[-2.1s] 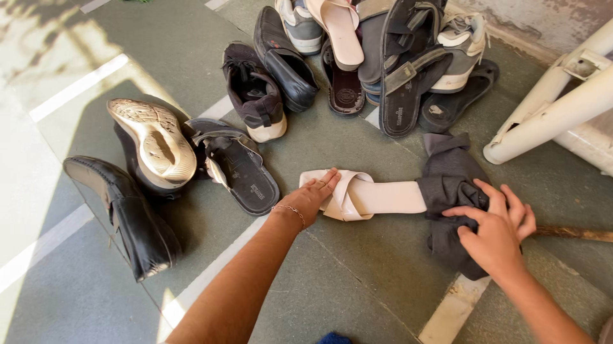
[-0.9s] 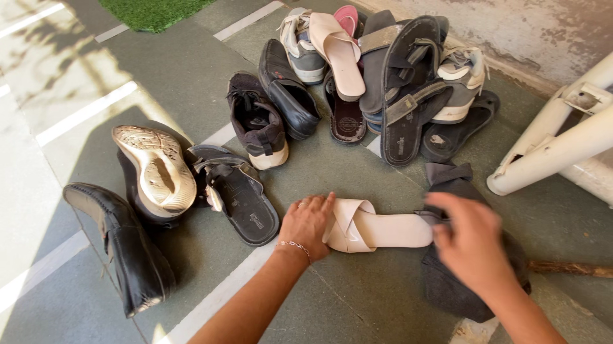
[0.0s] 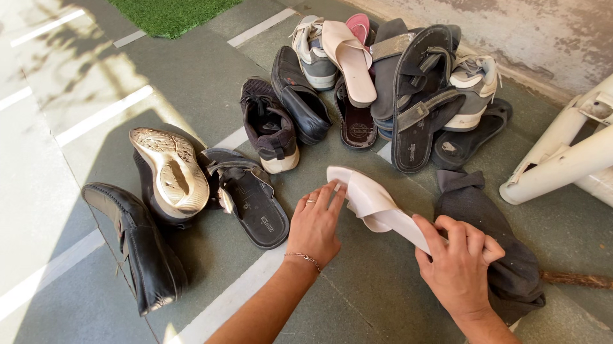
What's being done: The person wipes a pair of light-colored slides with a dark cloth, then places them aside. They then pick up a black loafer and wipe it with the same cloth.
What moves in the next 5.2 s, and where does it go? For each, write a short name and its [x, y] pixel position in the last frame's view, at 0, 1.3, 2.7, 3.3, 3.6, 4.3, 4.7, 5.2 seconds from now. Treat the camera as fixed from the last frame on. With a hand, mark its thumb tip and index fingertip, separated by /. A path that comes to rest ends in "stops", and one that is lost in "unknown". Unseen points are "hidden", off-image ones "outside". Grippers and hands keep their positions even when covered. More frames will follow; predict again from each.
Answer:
pale pink cross-strap slide: [381, 210] [571, 322] outside outside stops
left hand: [325, 231]/[339, 187] outside/[610, 333] outside [507, 307]/[544, 274] [408, 251]/[444, 208] [344, 223]/[365, 180] [342, 176]/[364, 133] [317, 174]/[339, 133]
right hand: [418, 250]/[417, 220] outside outside [539, 322]/[581, 274] [458, 250]/[471, 197] [372, 209]/[368, 155] [374, 162]/[366, 111] [365, 125]/[356, 105]

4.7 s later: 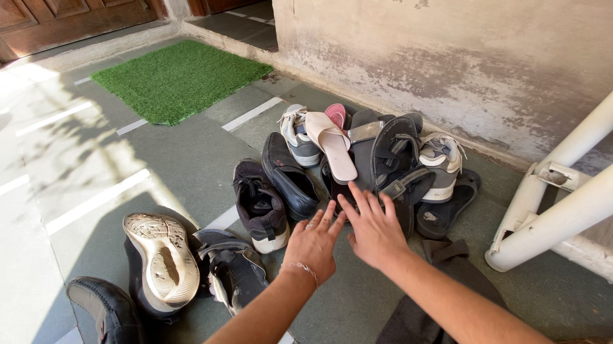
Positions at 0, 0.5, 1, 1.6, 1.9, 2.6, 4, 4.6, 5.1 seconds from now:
pale pink cross-strap slide: [331, 145] [327, 144] [325, 195] [349, 328] [363, 330] outside outside outside outside
dark gray cloth: [445, 296] [445, 296] [445, 296] [445, 296] [445, 296] [445, 296] outside outside outside
left hand: [325, 253]/[341, 212] [302, 252]/[320, 212] [310, 292]/[320, 242] outside outside/[361, 343] outside outside outside outside
right hand: [353, 238]/[341, 193] [344, 201]/[335, 183] [328, 243]/[323, 213] outside outside outside outside outside outside

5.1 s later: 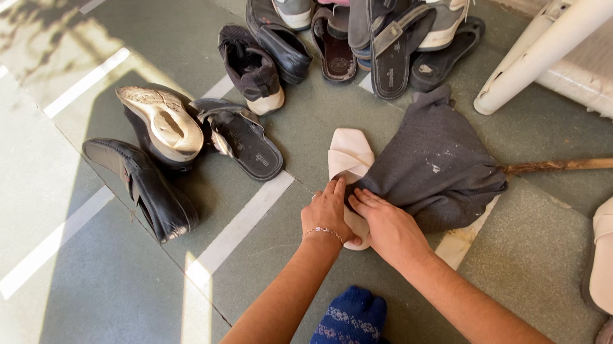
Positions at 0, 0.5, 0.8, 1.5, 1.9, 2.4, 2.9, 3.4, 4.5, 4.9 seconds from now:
left hand: [358, 249]/[339, 177] [359, 247]/[342, 178] [359, 242]/[342, 178] [359, 247]/[342, 178] [353, 235]/[341, 177] [358, 248]/[340, 179] [354, 238]/[342, 179] [358, 247]/[342, 180] stops
right hand: [364, 222]/[354, 195] [363, 200]/[355, 192] [361, 213]/[355, 210] [358, 199]/[352, 194] [357, 233]/[354, 227] [359, 203]/[351, 197] [354, 233]/[355, 228] [360, 202]/[351, 198] [363, 217]/[356, 210] [357, 219]/[354, 211]

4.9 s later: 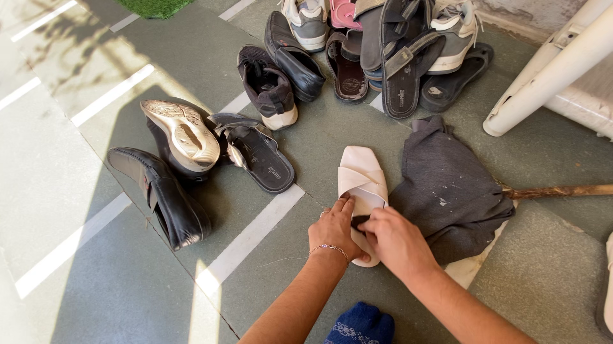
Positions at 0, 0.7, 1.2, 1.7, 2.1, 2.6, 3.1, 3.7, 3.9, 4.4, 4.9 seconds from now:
left hand: [364, 264]/[348, 197] [365, 265]/[349, 198] [366, 266]/[350, 199] [365, 266]/[358, 227] [366, 263]/[364, 223] [366, 263]/[363, 227] [367, 263]/[365, 221] [366, 262]/[362, 223] [365, 261]/[364, 221] stops
right hand: [366, 236]/[363, 228] [361, 230]/[365, 218] [363, 229]/[369, 228] [370, 221]/[367, 212] stops

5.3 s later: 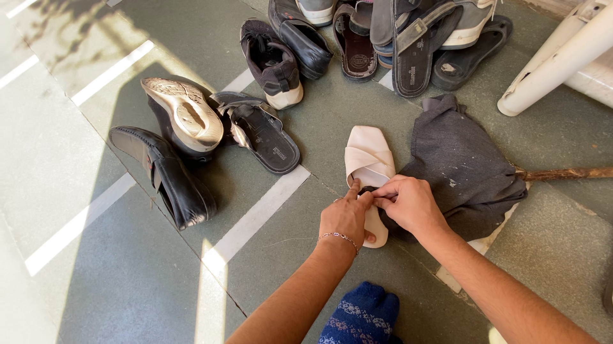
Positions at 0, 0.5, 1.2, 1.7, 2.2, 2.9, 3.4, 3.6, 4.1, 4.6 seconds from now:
left hand: [369, 242]/[367, 199] [370, 242]/[367, 202] [372, 246]/[349, 173] [371, 246]/[348, 179] [368, 246]/[364, 201] [368, 243]/[366, 208] [371, 244]/[354, 184] [370, 243]/[354, 187] [369, 245]/[354, 198] [370, 243]/[355, 194]
right hand: [376, 201]/[374, 193] [376, 201]/[374, 192] [380, 225]/[364, 211] [385, 206]/[369, 193] [399, 210]/[382, 197] [399, 210]/[385, 199] [385, 226]/[370, 213] [384, 229]/[361, 215] [388, 219]/[367, 202] [398, 221]/[371, 200]

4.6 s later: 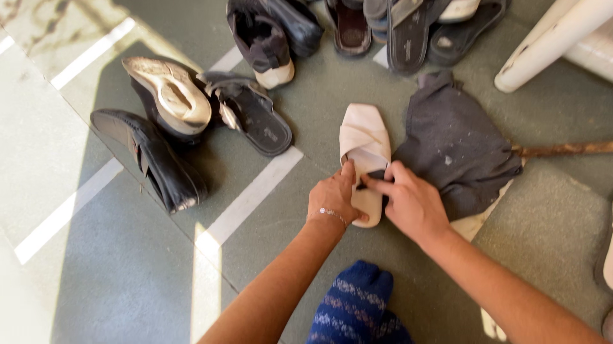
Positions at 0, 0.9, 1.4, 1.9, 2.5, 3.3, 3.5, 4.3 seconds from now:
pale pink cross-strap slide: [365, 164] [366, 167] [368, 172] [353, 167] stops
left hand: [364, 223]/[350, 174] [366, 226]/[352, 178] [344, 237]/[351, 178] [362, 237]/[339, 179] [359, 237]/[343, 170] [342, 239]/[342, 173] [342, 239]/[342, 175] [350, 231]/[339, 148]
right hand: [392, 200]/[366, 179] [382, 209]/[364, 179] [395, 228]/[359, 201] [388, 217]/[350, 191] [400, 210]/[361, 191] [397, 236]/[364, 215] [395, 236]/[359, 218] [357, 202]/[340, 164]

